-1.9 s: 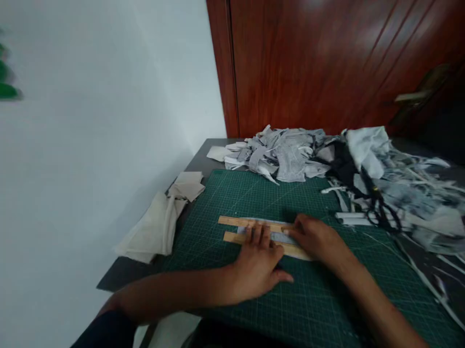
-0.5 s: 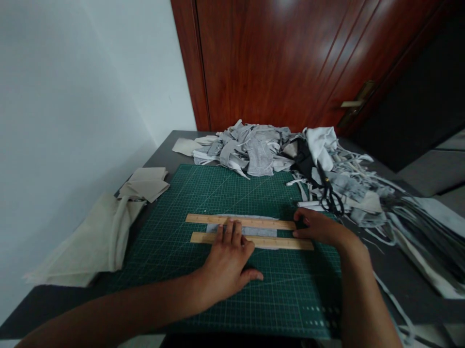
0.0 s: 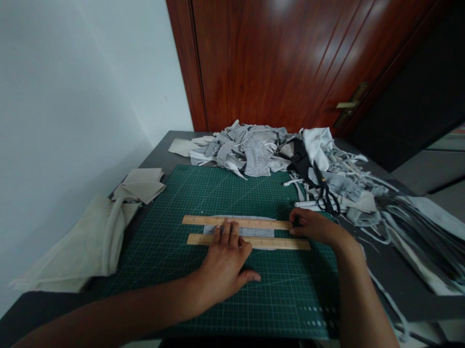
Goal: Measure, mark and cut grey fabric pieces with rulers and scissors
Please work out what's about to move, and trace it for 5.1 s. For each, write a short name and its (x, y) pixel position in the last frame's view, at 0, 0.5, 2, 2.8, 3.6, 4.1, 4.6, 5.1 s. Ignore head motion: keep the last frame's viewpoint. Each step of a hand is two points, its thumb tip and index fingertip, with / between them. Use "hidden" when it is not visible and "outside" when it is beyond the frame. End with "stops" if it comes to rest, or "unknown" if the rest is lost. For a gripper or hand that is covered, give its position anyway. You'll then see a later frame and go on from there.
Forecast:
left hand: (260, 279)/(244, 247) (261, 284)/(243, 246) (262, 304)/(243, 243) (256, 312)/(243, 244) (260, 317)/(244, 244) (260, 312)/(245, 245) (258, 309)/(245, 245) (257, 306)/(246, 245)
right hand: (292, 232)/(292, 225) (285, 230)/(290, 225) (265, 204)/(266, 204) (271, 212)/(270, 210) (282, 235)/(279, 225) (282, 235)/(280, 226) unknown

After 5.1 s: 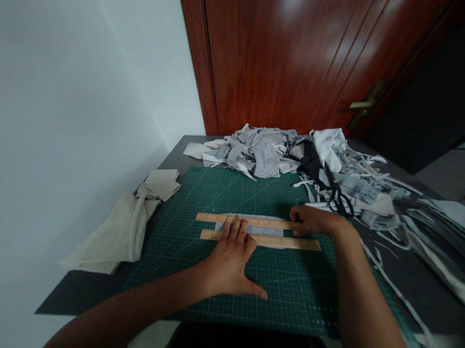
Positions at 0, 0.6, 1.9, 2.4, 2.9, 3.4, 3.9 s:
orange-tinted wooden ruler: (248, 221) (248, 222) (247, 224) (262, 226) stops
pink tailor's chalk: hidden hidden (264, 195) (230, 199) (219, 213) (219, 214) hidden
left hand: (265, 300)/(255, 242) (265, 300)/(254, 242) (271, 302)/(254, 228) (271, 295)/(253, 227) (270, 296)/(258, 228) stops
right hand: (298, 235)/(294, 224) (298, 234)/(295, 225) (260, 195)/(265, 195) (233, 197)/(231, 198) (221, 212)/(216, 216) (222, 214)/(216, 217) (223, 215)/(221, 220)

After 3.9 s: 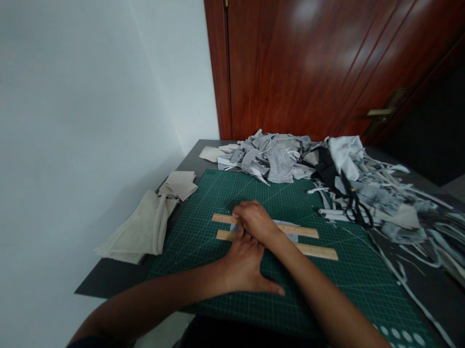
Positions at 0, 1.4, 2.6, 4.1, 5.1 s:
orange-tinted wooden ruler: (279, 228) (279, 228) (279, 228) (279, 228) (262, 224)
pale wooden ruler: (296, 248) (296, 248) (296, 248) (296, 248) (280, 257)
right hand: (239, 215)/(236, 221) (275, 219)/(275, 225) (262, 214)/(256, 217) (305, 215)/(298, 217) (291, 227)/(292, 226)

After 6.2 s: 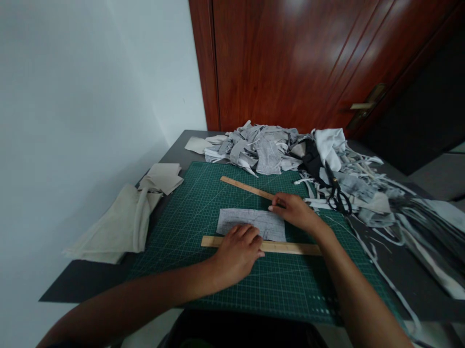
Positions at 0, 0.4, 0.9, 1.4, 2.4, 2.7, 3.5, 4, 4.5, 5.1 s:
grey rectangular fabric piece: (252, 221) (252, 221) (251, 224) (251, 225) (251, 220) (251, 219) (242, 216) (239, 213) (232, 201) (241, 208)
black scissors: (335, 189) (335, 189) (335, 189) (335, 189) (335, 189) (331, 174) (326, 184) (287, 186) (275, 185) (262, 194)
left hand: (264, 254)/(260, 247) (264, 255)/(259, 250) (264, 256)/(257, 252) (265, 256)/(255, 251) (251, 231)/(243, 226) (244, 228)/(246, 220) (235, 221)/(238, 206) (228, 204)/(214, 197) (225, 184)/(224, 186) (225, 182)/(237, 184)
right hand: (271, 207)/(273, 209) (271, 220)/(272, 215) (271, 220)/(272, 216) (271, 221)/(273, 217) (287, 193)/(286, 195) (326, 188)/(322, 184) (317, 181)/(327, 178) (280, 191)/(276, 184) (272, 190)/(262, 186) (248, 210)/(253, 191)

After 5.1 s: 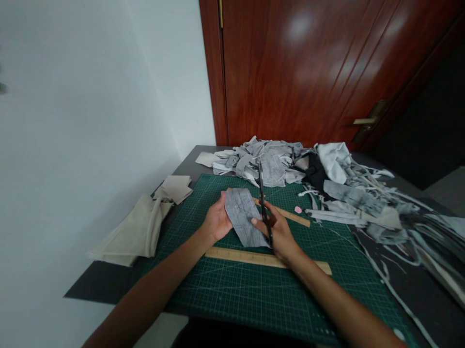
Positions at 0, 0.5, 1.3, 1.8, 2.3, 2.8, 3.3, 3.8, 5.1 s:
grey rectangular fabric piece: (243, 217) (237, 205) (217, 193) stops
black scissors: (263, 205) (267, 202) (245, 224) (243, 225) stops
left hand: (230, 193)/(241, 195) (236, 198)/(240, 196) (219, 188)/(220, 186) stops
right hand: (250, 220)/(256, 202) (261, 213)/(260, 202) (249, 239)/(241, 225) (244, 242)/(241, 228) (243, 243)/(241, 230) (241, 245)/(238, 233) (240, 246)/(238, 231) (240, 245)/(237, 232) (239, 246)/(238, 227)

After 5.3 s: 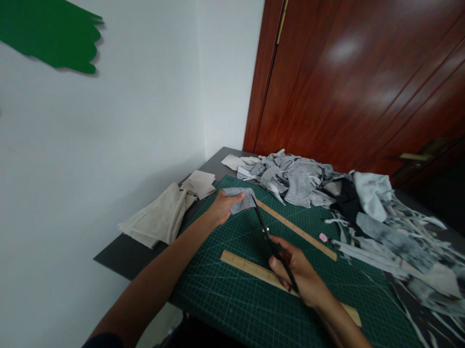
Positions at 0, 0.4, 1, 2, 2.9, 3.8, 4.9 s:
left hand: (249, 195)/(248, 193) (256, 201)/(254, 198) (249, 191)/(256, 198) (249, 192)/(249, 194) stops
right hand: (265, 257)/(259, 240) (271, 250)/(264, 240) (269, 251)/(263, 240) (268, 252)/(263, 241) (267, 253)/(261, 241) (265, 256)/(260, 239) (267, 253)/(263, 240)

